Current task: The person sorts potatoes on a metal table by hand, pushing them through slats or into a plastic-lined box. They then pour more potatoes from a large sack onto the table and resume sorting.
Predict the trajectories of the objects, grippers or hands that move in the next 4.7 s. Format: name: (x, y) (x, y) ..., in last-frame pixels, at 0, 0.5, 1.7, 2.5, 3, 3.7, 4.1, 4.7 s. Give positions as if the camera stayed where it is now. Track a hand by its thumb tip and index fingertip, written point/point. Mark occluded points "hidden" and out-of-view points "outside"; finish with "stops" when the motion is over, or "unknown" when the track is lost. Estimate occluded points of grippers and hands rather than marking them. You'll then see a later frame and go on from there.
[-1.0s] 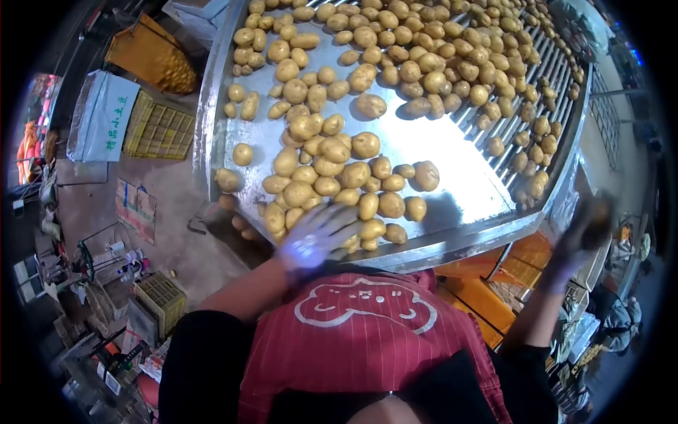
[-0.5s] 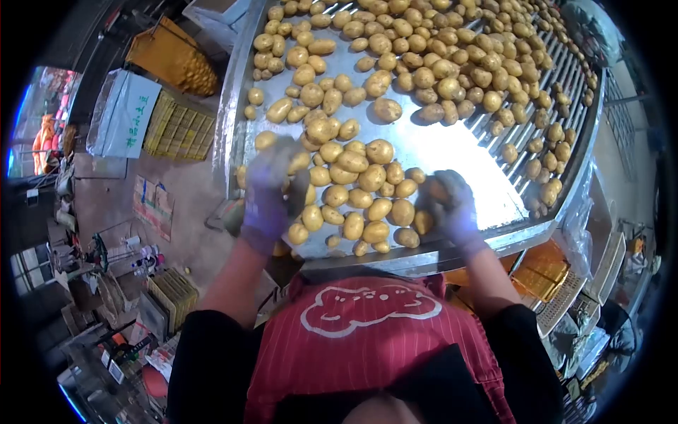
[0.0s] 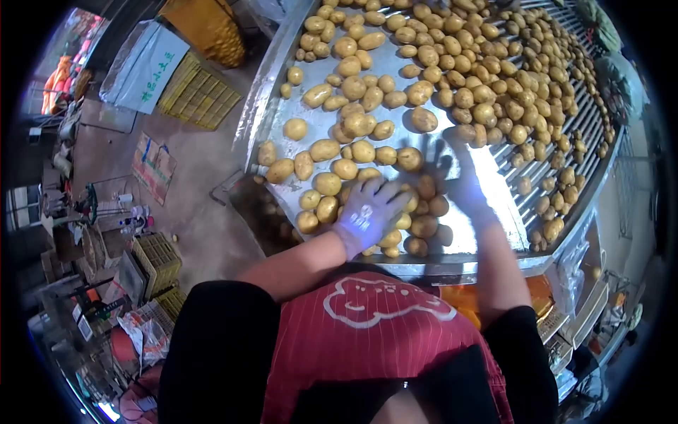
blemished yellow potato: (423, 120) (605, 228) hidden hidden hidden hidden hidden hidden
oval yellow potato: hidden hidden hidden (499, 124) (610, 238) hidden hidden hidden
left hand: (391, 215)/(400, 197) (328, 168)/(324, 142) (333, 88)/(327, 64) (407, 223)/(420, 197) (367, 229)/(365, 222) (331, 85)/(324, 66) (342, 181)/(340, 158) (342, 160)/(336, 133)
right hand: (454, 181)/(457, 162) (588, 224)/(602, 219) (580, 226)/(594, 225) (504, 130)/(515, 114) (600, 228)/(612, 229) (387, 136)/(380, 110) (397, 146)/(396, 122) (551, 144)/(572, 138)

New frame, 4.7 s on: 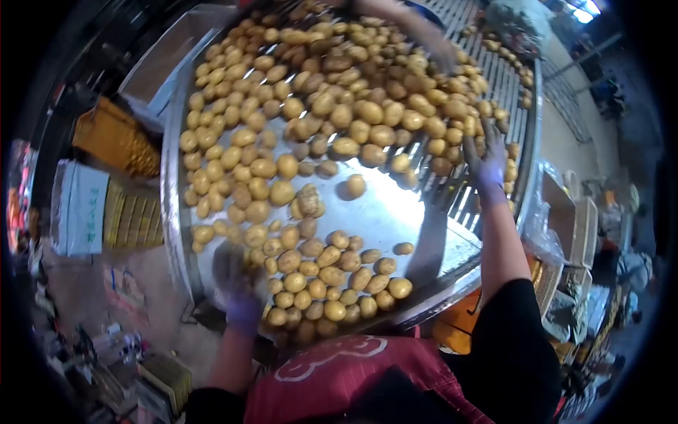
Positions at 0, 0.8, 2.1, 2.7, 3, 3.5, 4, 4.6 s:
brownish potato: hidden hidden (308, 217) (294, 238) (482, 212) hidden hidden hidden
left hand: (261, 270)/(242, 251) (280, 311)/(266, 288) (243, 211)/(233, 190) (274, 295)/(262, 274) (271, 256)/(260, 237) (373, 309)/(365, 274) (229, 287)/(218, 271) (212, 333)/(199, 321)
right hand: (463, 143)/(484, 121) (325, 314)/(309, 284) (336, 216)/(343, 188) (306, 248)/(301, 226) (472, 227)/(485, 199) (396, 285)/(403, 257) (434, 246)/(447, 219) (372, 300)/(360, 267)

